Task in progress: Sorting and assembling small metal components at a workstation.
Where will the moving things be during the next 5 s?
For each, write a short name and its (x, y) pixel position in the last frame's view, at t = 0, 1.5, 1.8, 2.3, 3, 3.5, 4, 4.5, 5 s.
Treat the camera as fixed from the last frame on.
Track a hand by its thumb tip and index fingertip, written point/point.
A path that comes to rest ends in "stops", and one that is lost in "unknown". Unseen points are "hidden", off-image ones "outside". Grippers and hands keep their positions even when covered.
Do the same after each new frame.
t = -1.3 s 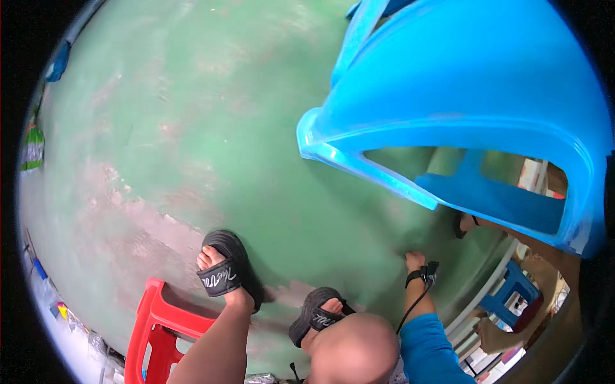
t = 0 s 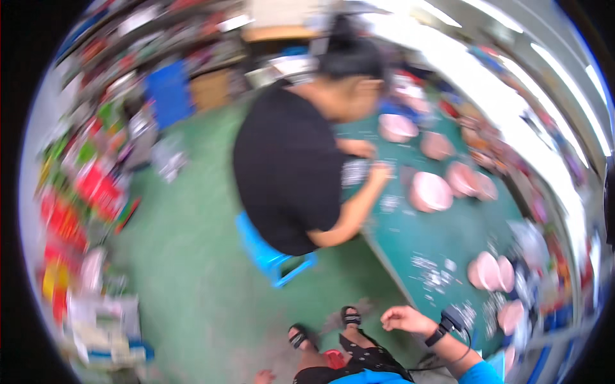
left hand: (274, 369)/(277, 367) (341, 341)/(337, 337) (377, 332)/(374, 327) (393, 321)/(390, 317) (404, 315)/(402, 310) (396, 318)/(395, 314) (392, 308)/(390, 304) (391, 333)/(391, 330) (440, 334)/(444, 328)
right hand: (388, 323)/(384, 321) outside (442, 383)/(443, 383) (450, 379)/(450, 378) (454, 373)/(454, 372) (457, 369)/(457, 368) (451, 379)/(451, 378) (459, 369)/(459, 368) (450, 333)/(458, 327)

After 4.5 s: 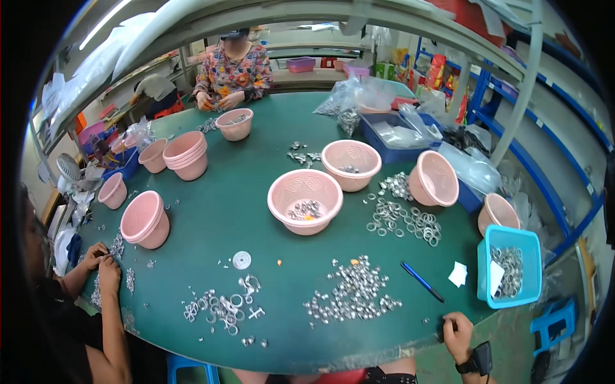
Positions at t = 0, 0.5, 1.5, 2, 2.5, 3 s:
small silver metal piece: hidden hidden (390, 322) (380, 343) (373, 361) (372, 361)
small silver metal piece: hidden hidden hidden (355, 349) (365, 362) (368, 366)
left hand: (316, 369)/(316, 364) (327, 363)/(326, 349) (347, 346)/(344, 335) (356, 353)/(353, 347) (364, 366)/(361, 359) (360, 373)/(361, 359)
right hand: (450, 321)/(449, 321) (365, 322)/(367, 303) (386, 329)/(387, 318) (383, 348)/(382, 334) (374, 365)/(373, 353) (379, 353)/(366, 359)

